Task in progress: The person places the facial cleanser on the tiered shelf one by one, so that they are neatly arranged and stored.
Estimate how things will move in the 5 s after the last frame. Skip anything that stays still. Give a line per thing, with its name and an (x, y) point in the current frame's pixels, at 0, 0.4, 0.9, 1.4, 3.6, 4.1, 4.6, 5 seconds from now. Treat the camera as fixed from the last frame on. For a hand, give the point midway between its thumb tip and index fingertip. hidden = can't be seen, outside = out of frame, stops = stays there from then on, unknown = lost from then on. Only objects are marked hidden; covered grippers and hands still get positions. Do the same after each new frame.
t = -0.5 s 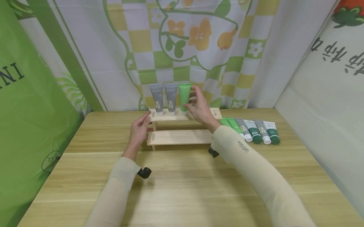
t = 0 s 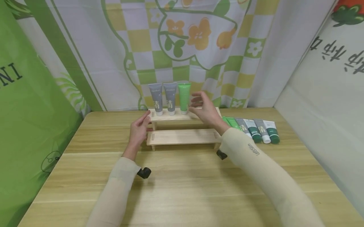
white and dark green cleanser tube: (272, 132) (272, 132) (272, 132) (272, 132) hidden hidden (268, 126) (262, 121)
right hand: (193, 102) (212, 108) (246, 113) (270, 122) unknown

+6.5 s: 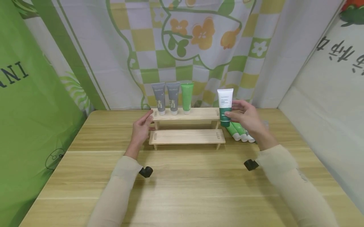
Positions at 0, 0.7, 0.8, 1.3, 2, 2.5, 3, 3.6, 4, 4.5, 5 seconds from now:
white and dark green cleanser tube: (225, 107) (208, 103) (207, 102) (202, 100) stops
right hand: (229, 108) (213, 104) (211, 103) (207, 101) (205, 100) (205, 101) (212, 104) (233, 108) (250, 114) (267, 121) (272, 127)

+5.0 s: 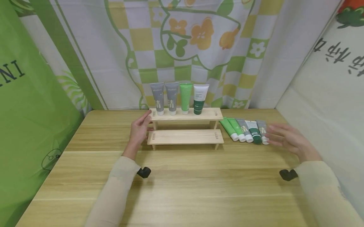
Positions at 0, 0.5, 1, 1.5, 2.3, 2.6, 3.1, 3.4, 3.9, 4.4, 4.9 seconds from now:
gray cleanser tube with white cap: (263, 132) (263, 132) (263, 132) (263, 132) (263, 131) (263, 132) (265, 133) (264, 132) (259, 127) (247, 116) (236, 104)
right hand: (270, 127) (271, 130) (270, 131) (267, 132) (264, 133) (264, 133) (265, 135) (266, 133) (261, 127) (249, 118) (238, 108)

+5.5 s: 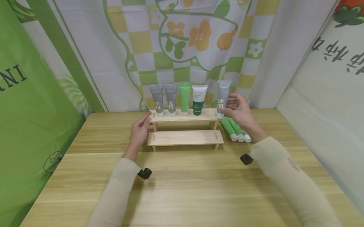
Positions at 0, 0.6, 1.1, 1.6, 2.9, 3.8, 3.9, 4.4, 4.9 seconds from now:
gray cleanser tube with white cap: (223, 98) (217, 98) stops
right hand: (226, 103) (220, 102) (219, 103) (218, 103) (239, 111) (260, 121) (260, 122) (263, 128) (259, 132)

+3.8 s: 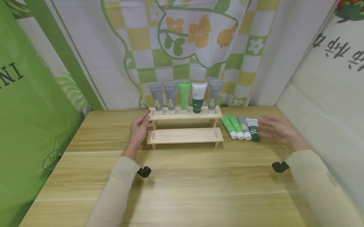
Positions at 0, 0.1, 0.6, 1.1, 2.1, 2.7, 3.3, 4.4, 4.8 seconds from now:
white and dark green cleanser tube: (254, 129) (254, 129) (254, 129) (254, 129) (254, 130) (253, 130) (254, 130) (239, 123) (230, 123)
right hand: (260, 119) (260, 120) (263, 126) (259, 129) (255, 130) (254, 130) (257, 129) (243, 123) (235, 124)

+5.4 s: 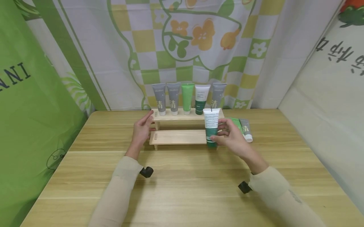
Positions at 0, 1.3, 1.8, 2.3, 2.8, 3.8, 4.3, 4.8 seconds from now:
white and dark green cleanser tube: (212, 127) (175, 124) (170, 124) (165, 125) stops
right hand: (216, 130) (179, 126) (175, 126) (171, 127) (170, 128) (169, 128) (170, 130) (183, 132)

